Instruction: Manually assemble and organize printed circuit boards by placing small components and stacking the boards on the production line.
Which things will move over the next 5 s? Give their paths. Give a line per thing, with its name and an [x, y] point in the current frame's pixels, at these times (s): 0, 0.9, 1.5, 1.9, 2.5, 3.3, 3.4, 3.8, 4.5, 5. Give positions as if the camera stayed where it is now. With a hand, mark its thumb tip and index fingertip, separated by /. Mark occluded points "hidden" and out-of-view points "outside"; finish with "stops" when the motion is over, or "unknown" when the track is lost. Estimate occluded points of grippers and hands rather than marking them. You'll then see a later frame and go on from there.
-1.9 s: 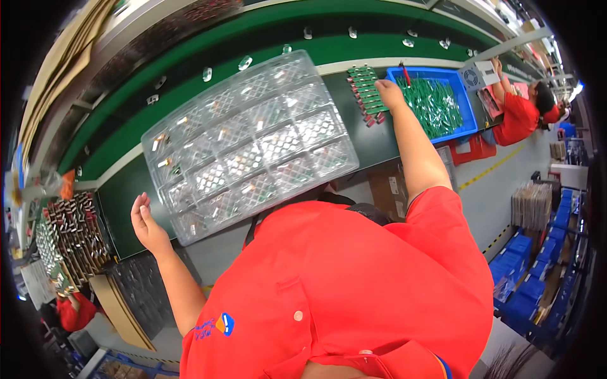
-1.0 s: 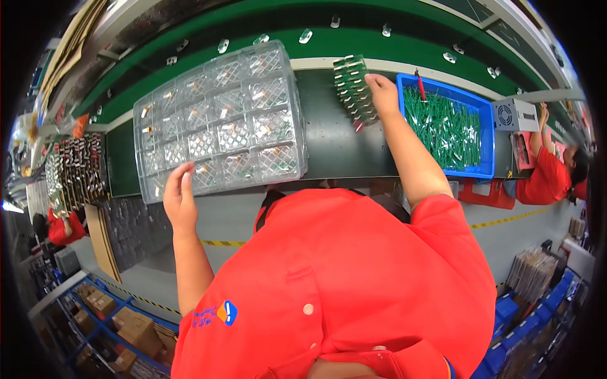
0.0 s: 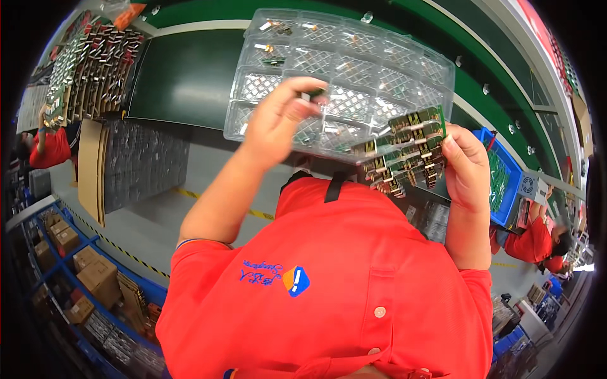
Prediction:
green circuit board panel with edge strip: [406, 150] [346, 152] [358, 131] [385, 140] [395, 132] [408, 134] [417, 123] [387, 144] [391, 128] [397, 128]
small green circuit board: [311, 94] [280, 88] [266, 86] stops
small green circuit board: hidden [306, 99] [262, 122] stops
small green circuit board: hidden hidden hidden [333, 107] [311, 131] [306, 128] stops
small green circuit board: hidden hidden hidden hidden hidden hidden hidden [364, 122] [313, 92] [313, 92]
small green circuit board: hidden hidden hidden hidden hidden hidden hidden hidden [371, 121] [342, 86]
left hand: [310, 102]/[321, 87] [293, 99]/[319, 89] [317, 112]/[335, 95] [326, 109]/[343, 104] [306, 135]/[309, 114] [250, 270]/[361, 233] [372, 216]/[404, 187] [361, 124]/[371, 113] [365, 115]/[377, 117] [341, 71]/[346, 63]
right hand: [446, 140]/[434, 134] [375, 101]/[370, 123] [407, 104]/[391, 101] [438, 101]/[422, 92] [442, 112]/[428, 104] [459, 119]/[447, 106] [462, 124]/[451, 112] [432, 130]/[421, 119] [431, 115]/[419, 105] [441, 107]/[426, 95]

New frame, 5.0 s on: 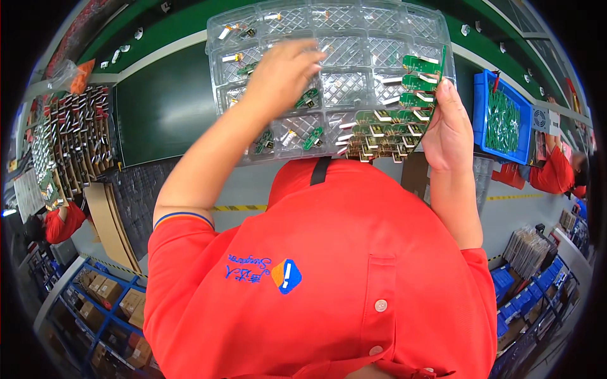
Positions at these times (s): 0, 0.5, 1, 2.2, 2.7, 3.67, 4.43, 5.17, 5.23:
green circuit board panel with edge strip: [400, 116] [379, 95] [396, 96] [434, 93] [444, 92] [434, 109] [450, 137] [478, 127] [474, 125]
small green circuit board: [329, 81] [292, 56] stops
small green circuit board: hidden [357, 86] [290, 8] [289, 21] stops
small green circuit board: hidden hidden hidden [398, 105] [341, 51] stops
small green circuit board: hidden hidden hidden hidden [409, 123] [351, 90] stops
small green circuit board: hidden hidden hidden hidden hidden [401, 162] [361, 130] stops
small green circuit board: hidden hidden hidden hidden hidden hidden [419, 47] [405, 33] [404, 32]
left hand: [322, 68]/[325, 55] [352, 70]/[366, 78] [300, 15]/[304, 4] [397, 85]/[406, 98] [405, 116]/[406, 111] [390, 157]/[399, 153] [427, 47]/[429, 50] [459, 32]/[455, 27] [449, 28]/[444, 15]
right hand: [444, 82]/[425, 71] [414, 83]/[393, 75] [434, 78]/[410, 65] [459, 79]/[440, 68] [467, 87]/[449, 76] [456, 99]/[438, 92] [465, 120]/[447, 114] [489, 112]/[480, 106] [488, 111]/[478, 104]

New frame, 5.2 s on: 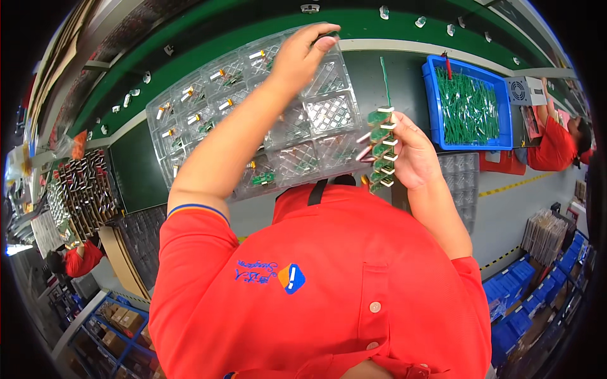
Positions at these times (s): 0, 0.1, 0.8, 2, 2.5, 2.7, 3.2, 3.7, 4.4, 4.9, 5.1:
green circuit board panel with edge strip: [383, 142] [378, 141] [353, 151] [360, 155] [373, 163] [388, 152] [393, 153] [366, 148] [379, 143] [390, 130] hidden
small green circuit board: [278, 73] [277, 73] [266, 64] stops
small green circuit board: [327, 36] [326, 38] [310, 54] stops
small green circuit board: hidden hidden hidden hidden [356, 161] [339, 112] [329, 128] stops
small green circuit board: hidden hidden hidden hidden hidden hidden hidden hidden [358, 183] [364, 171] [357, 166]
left hand: [334, 42]/[339, 36] [332, 41]/[329, 28] [293, 100]/[295, 85] [304, 137]/[303, 115] [346, 149]/[363, 154] [348, 119]/[349, 101] [310, 116]/[322, 108] [350, 157]/[361, 162] [310, 174]/[310, 157] [351, 161]/[371, 167] [352, 177]/[355, 153]
right hand: [394, 119]/[383, 116] [393, 118]/[381, 114] [364, 119]/[357, 120] [369, 123]/[362, 121] [377, 124]/[368, 127] [399, 122]/[391, 123] [403, 119]/[395, 119] [371, 129]/[364, 127] [380, 137]/[374, 133] [394, 132]/[385, 128] [453, 115]/[452, 109]

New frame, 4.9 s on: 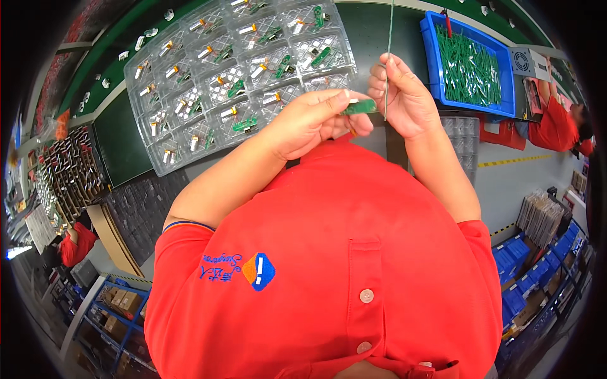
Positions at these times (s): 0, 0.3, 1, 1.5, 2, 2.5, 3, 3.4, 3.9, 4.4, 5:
small green circuit board: [320, 57] [320, 57] [303, 59] [292, 60] [160, 179] [124, 286] [124, 291] [117, 286] [108, 251] [103, 190] hidden
small green circuit board: [359, 107] [350, 104] [329, 98] stops
small circuit board with red battery: hidden hidden hidden hidden hidden hidden hidden hidden hidden [290, 6] [313, 50]
left hand: [343, 92]/[367, 103] [345, 119]/[348, 92] [242, 126]/[240, 112] [210, 154]/[209, 147] [184, 166]/[184, 155] [122, 274]/[126, 269] [123, 281]/[126, 277] [117, 275]/[119, 269] [109, 242]/[110, 236] [103, 185]/[107, 181] [100, 190]/[105, 186]
right hand: [392, 64]/[382, 60] [455, 66]/[453, 61] [321, 50]/[310, 41] [298, 59]/[299, 55] [178, 163]/[168, 152] unknown

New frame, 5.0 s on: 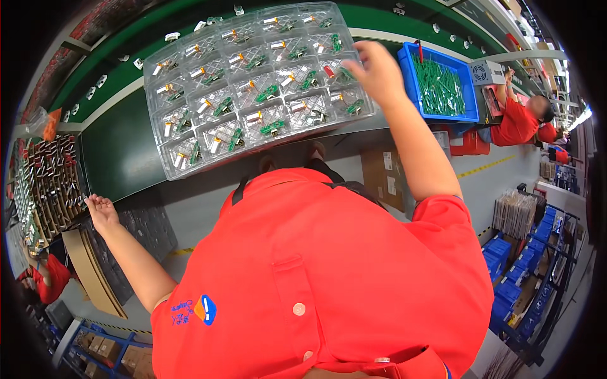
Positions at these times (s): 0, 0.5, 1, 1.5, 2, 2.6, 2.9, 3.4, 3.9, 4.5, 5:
small green circuit board: hidden hidden hidden [67, 263] [49, 266] [53, 249] [44, 254] [37, 262] [30, 263] [63, 184] [150, 114]
small circuit board with red battery: [338, 72] [347, 81] stops
left hand: [86, 200]/[92, 196] [87, 182]/[93, 179] [68, 231]/[71, 229] [60, 258]/[63, 256] [50, 262]/[50, 257] [54, 251]/[55, 248] [46, 256]/[46, 253] [39, 265]/[40, 261] [32, 268]/[31, 257] [64, 194]/[69, 186] [144, 121]/[152, 113]
right hand: [350, 61]/[359, 49] [401, 112]/[403, 109] [320, 192]/[323, 185] [441, 220]/[437, 217] [213, 208]/[216, 197] [195, 227]/[205, 218] [191, 228]/[199, 220] [221, 225]/[228, 218] [210, 234]/[221, 226] [282, 221]/[292, 217] [316, 276]/[314, 279]

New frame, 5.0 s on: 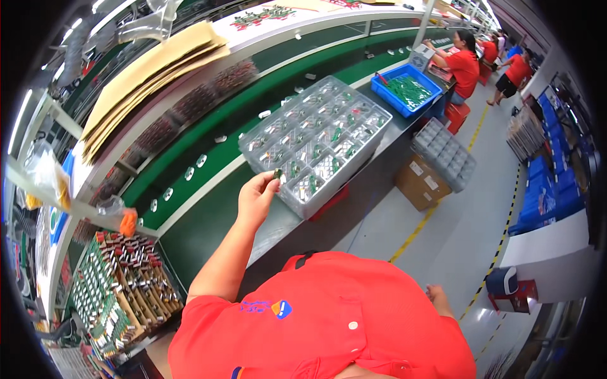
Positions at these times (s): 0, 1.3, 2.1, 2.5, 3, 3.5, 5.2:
small green circuit board: [279, 175] [362, 91] [378, 13] hidden hidden hidden hidden
small green circuit board: hidden hidden hidden hidden [368, 156] [364, 156] [356, 155]
left hand: [276, 181]/[278, 176] [356, 102]/[352, 96] [324, 156]/[320, 156] [355, 184]/[348, 188] [360, 159]/[355, 158] [361, 158]/[357, 153] [354, 129]/[353, 122]
right hand: [424, 280]/[423, 285] [368, 92]/[366, 93] [384, 14]/[383, 13] [378, 14]/[376, 10] [387, 55]/[382, 51] [393, 118]/[390, 118] [430, 174]/[431, 176]

